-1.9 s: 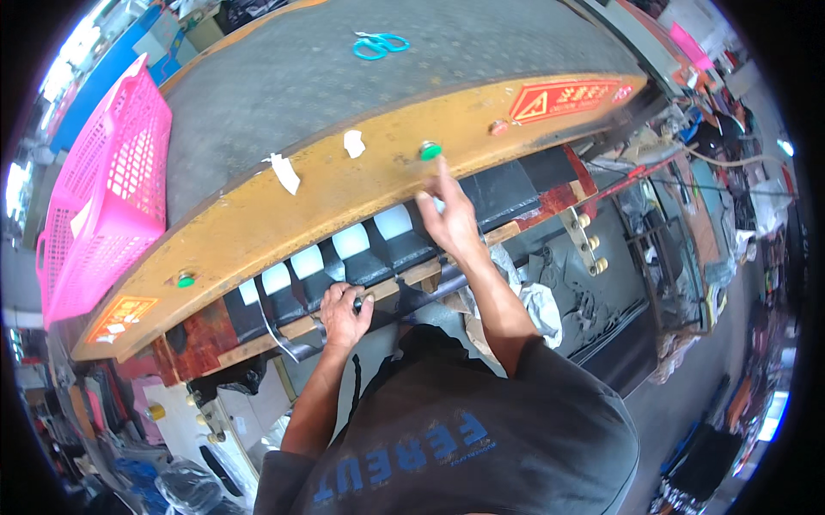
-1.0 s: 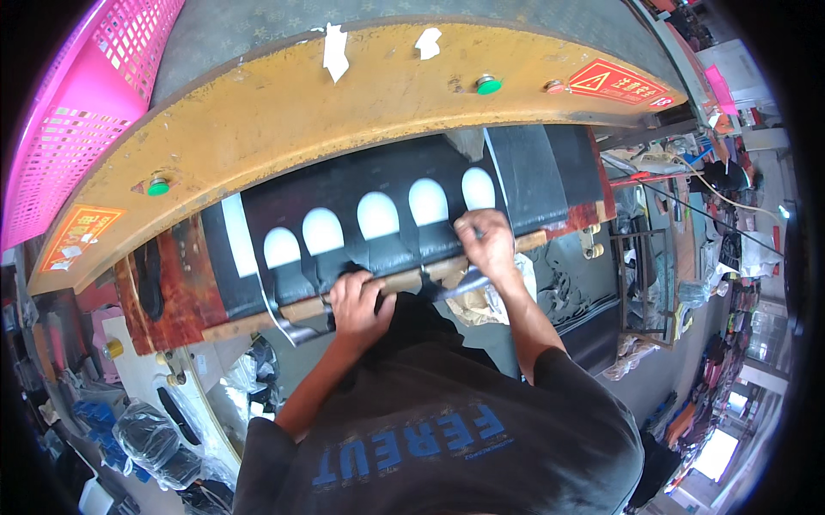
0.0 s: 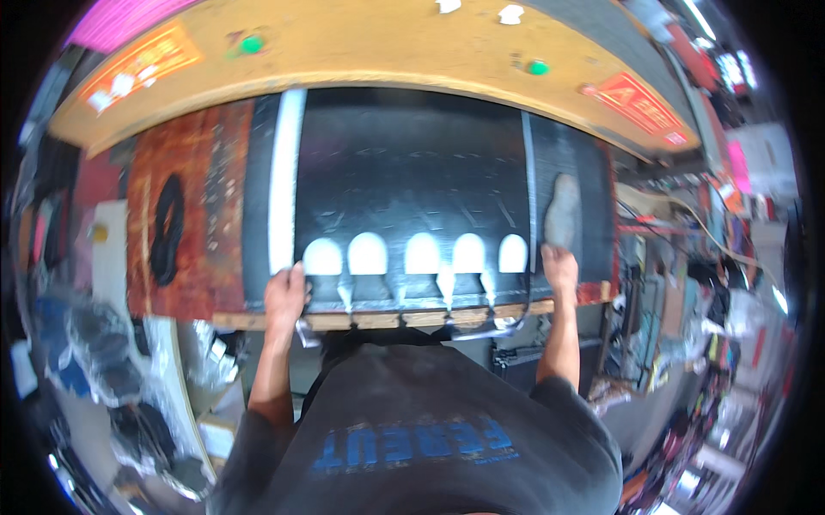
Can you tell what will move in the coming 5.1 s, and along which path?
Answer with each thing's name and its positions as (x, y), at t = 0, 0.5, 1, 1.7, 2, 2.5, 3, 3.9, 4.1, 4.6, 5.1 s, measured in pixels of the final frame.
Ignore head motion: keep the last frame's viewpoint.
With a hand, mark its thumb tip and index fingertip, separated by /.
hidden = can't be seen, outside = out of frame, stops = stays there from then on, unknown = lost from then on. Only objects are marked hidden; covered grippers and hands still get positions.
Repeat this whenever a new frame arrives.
large black rubber sheet: (412, 193) (406, 201) (409, 185) (401, 207) (411, 186) (407, 195) (398, 186) (402, 188) (402, 194) (412, 191) (404, 193)
bunch of black cut sole pieces: hidden hidden (330, 237) (415, 95) (373, 234) (407, 166) (407, 228) (457, 233) (456, 241) (530, 188) (583, 148)
left hand: (298, 265)/(302, 282) (298, 292)/(296, 299) (301, 263)/(324, 274) (330, 278)/(316, 286) (355, 265)/(348, 290) (346, 261)/(350, 288) (387, 279)/(384, 292) (429, 273)/(426, 285) (428, 263)/(423, 274) (459, 282)/(439, 292) (444, 285)/(430, 295)
right hand: (543, 250)/(551, 247) (517, 284)/(531, 272) (359, 279)/(318, 257) (442, 101)/(431, 90) (396, 282)/(362, 255) (421, 158)/(412, 162) (430, 281)/(402, 257) (478, 266)/(455, 247) (466, 291)/(448, 259) (544, 184)/(536, 171) (614, 134)/(603, 125)

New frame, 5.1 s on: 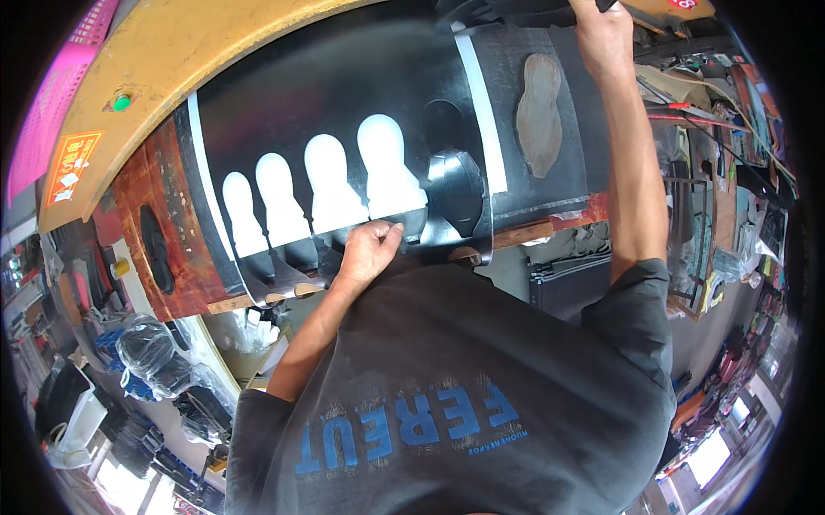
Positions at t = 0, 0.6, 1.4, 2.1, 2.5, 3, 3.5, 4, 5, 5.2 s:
large black rubber sheet: (338, 135) (339, 132) (312, 128) stops
bunch of black cut sole pieces: (516, 12) (455, 154) (372, 35) (334, 95) (298, 90) (336, 131) (338, 164) (346, 142) (387, 196) (387, 180)
left hand: (400, 226)/(390, 238) (429, 189)/(439, 207) (297, 96)/(268, 44) (297, 114)/(292, 87) (292, 97)/(297, 96) (316, 117)/(336, 119) (295, 128)/(331, 129) (327, 141)/(352, 136) (384, 222)/(399, 194) (381, 198)/(385, 174)
right hand: outside (488, 226)/(453, 194) (386, 9)/outside (357, 44)/(354, 55) (376, 27)/(371, 35) (391, 132)/(387, 123) (375, 194)/(383, 198) (417, 172)/(411, 157) (403, 148)/(420, 122) (414, 139)/(424, 115)

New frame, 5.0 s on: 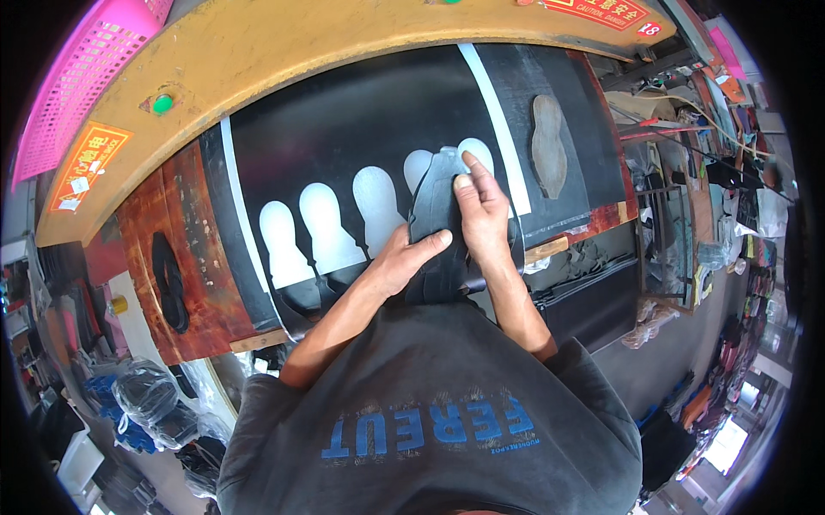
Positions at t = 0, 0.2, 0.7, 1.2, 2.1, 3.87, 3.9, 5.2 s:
sole-shaped cutting die: (548, 145) (548, 145) (548, 145) (548, 145) (548, 145) (559, 134) (557, 136) (290, 176)
large black rubber sheet: (363, 154) (363, 154) (363, 154) (363, 154) (363, 154) (369, 161) (369, 162) (335, 106)
bunch of black cut sole pieces: (438, 219) (438, 204) (442, 189) (462, 198) (255, 253) (166, 276) stops
left hand: (448, 237)/(450, 216) (445, 216)/(440, 198) (428, 171)/(440, 205) (449, 169)/(437, 194) (209, 246)/(245, 249) (318, 240)/(287, 215) (320, 239)/(287, 215) (316, 268)/(296, 258)
right hand: (460, 173)/(466, 153) (470, 165)/(470, 147) (478, 165)/(458, 163) (470, 220)/(464, 215) (554, 268)/(548, 275) (543, 127)/(557, 114) (545, 123)/(555, 112) (283, 227)/(291, 176)

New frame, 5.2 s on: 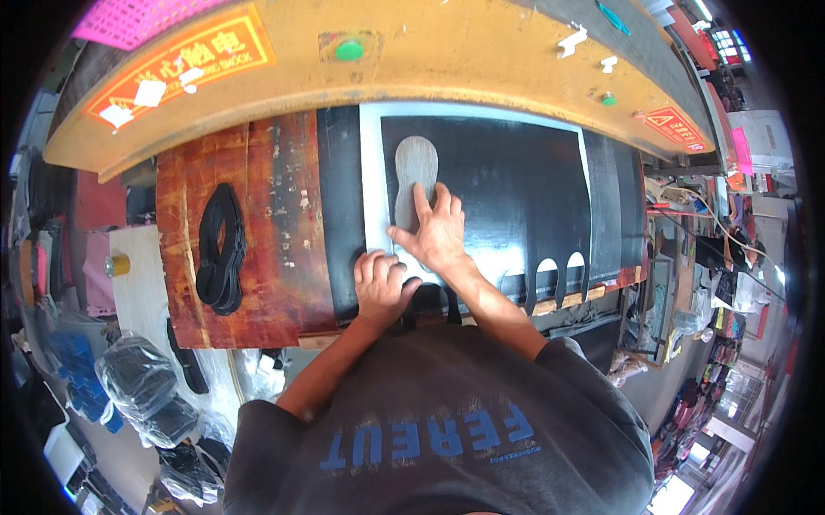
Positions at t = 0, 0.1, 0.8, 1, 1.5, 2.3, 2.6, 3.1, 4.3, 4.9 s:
sole-shaped cutting die: (414, 184) (410, 173) (409, 143) (408, 135) (407, 115) (461, 174) (461, 169) (465, 117) (465, 117) (524, 166)
red wooden sliding cutting board: (419, 219) (419, 208) (427, 156) (428, 152) (419, 161) (428, 208) (428, 208) (464, 162) (452, 169) (454, 210)
left hand: (417, 281)/(403, 267) (415, 270)/(401, 256) (382, 160)/(367, 169) (384, 157)/(369, 167) (390, 179)/(376, 183) (418, 287)/(417, 267) (416, 282)/(416, 263) (388, 209)/(377, 187) (387, 216)/(377, 195) (426, 265)/(419, 244)
right hand: (395, 232)/(419, 186) (393, 225)/(415, 183) (565, 110)/(573, 105) (493, 142)/(495, 129) (464, 150)/(471, 132) (468, 214)/(465, 176) (450, 223)/(448, 194) (582, 130)/(594, 126) (464, 166)/(477, 141) (504, 213)/(508, 181)

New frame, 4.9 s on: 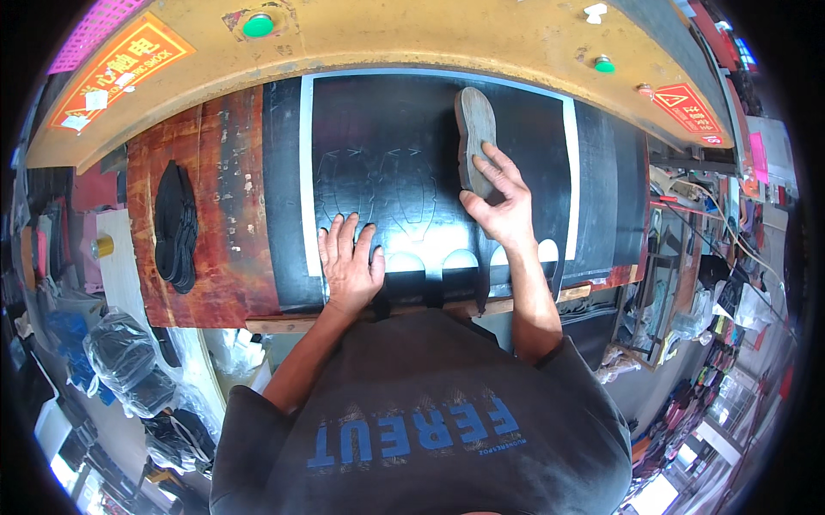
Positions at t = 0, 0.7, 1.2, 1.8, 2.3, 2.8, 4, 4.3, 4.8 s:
sole-shaped cutting die: (476, 144) (469, 87) (469, 87) (469, 87) (521, 165) (507, 135) (502, 105) (501, 99) (526, 149)
red wooden sliding cutting board: (406, 193) (430, 135) (426, 123) (428, 147) (436, 193) (436, 193) (443, 130) (436, 146) (441, 188)
left hand: (378, 252)/(370, 228) (410, 205)/(408, 190) (421, 155)/(409, 141) (430, 214)/(422, 210) (431, 252)/(430, 251) (434, 237)/(433, 234) (464, 170)/(450, 154) (464, 209)/(455, 198) (470, 246)/(480, 222)
right hand: (465, 198)/(473, 160) (576, 97)/(596, 94) (475, 138)/(482, 124) (481, 149)/(500, 129) (503, 195)/(512, 157) (484, 178)/(499, 146) (485, 150)/(486, 146) (510, 167)/(512, 161) (524, 181)/(531, 152)

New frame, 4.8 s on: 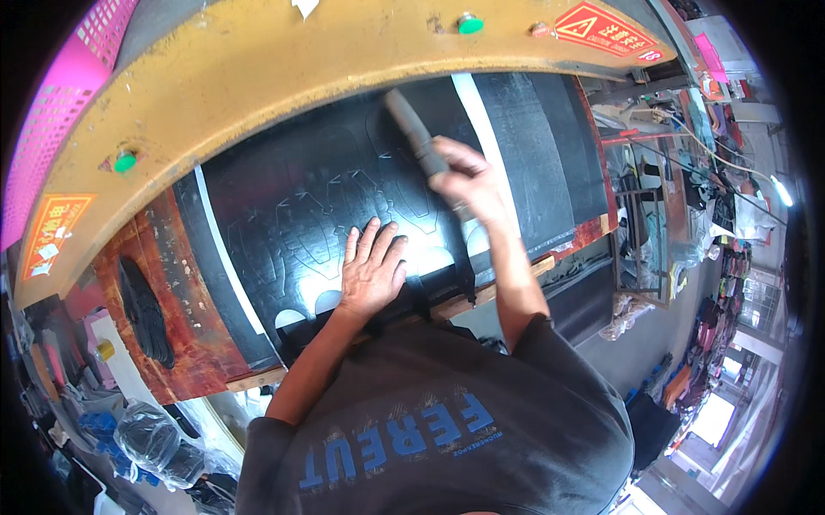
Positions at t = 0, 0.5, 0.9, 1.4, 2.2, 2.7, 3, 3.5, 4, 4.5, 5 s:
sole-shaped cutting die: (424, 149) (449, 141) (435, 95) (435, 94) (435, 93) (501, 134) (532, 162) (510, 203) stops
large black rubber sheet: (342, 200) (342, 200) (342, 200) (342, 200) (342, 200) (342, 200) (342, 200) (351, 227) (336, 247) (340, 251) (333, 262)
red wooden sliding cutting board: (355, 219) (355, 219) (349, 180) (343, 154) (347, 185) (341, 236) stops
black cut sole piece: hidden hidden hidden hidden hidden hidden hidden (277, 262) (277, 262) (287, 257) (358, 88)
left hand: (402, 266)/(403, 240) (404, 267)/(405, 243) (364, 236)/(360, 231) (350, 173)/(338, 168) (369, 235)/(366, 235) (328, 278)/(332, 273) (258, 329)/(256, 326) (275, 339)/(285, 350) (248, 324)/(266, 323) (246, 326)/(274, 336) (260, 332)/(259, 337)
right hand: (430, 186)/(431, 152) (447, 187)/(455, 157) (478, 110)/(497, 93) (407, 139)/(405, 128) (442, 137)/(453, 121) (506, 163)/(513, 138) (516, 167)/(531, 154) (508, 257)/(509, 266) (325, 330)/(284, 313) (282, 334)/(257, 320) (310, 179)/(307, 173)

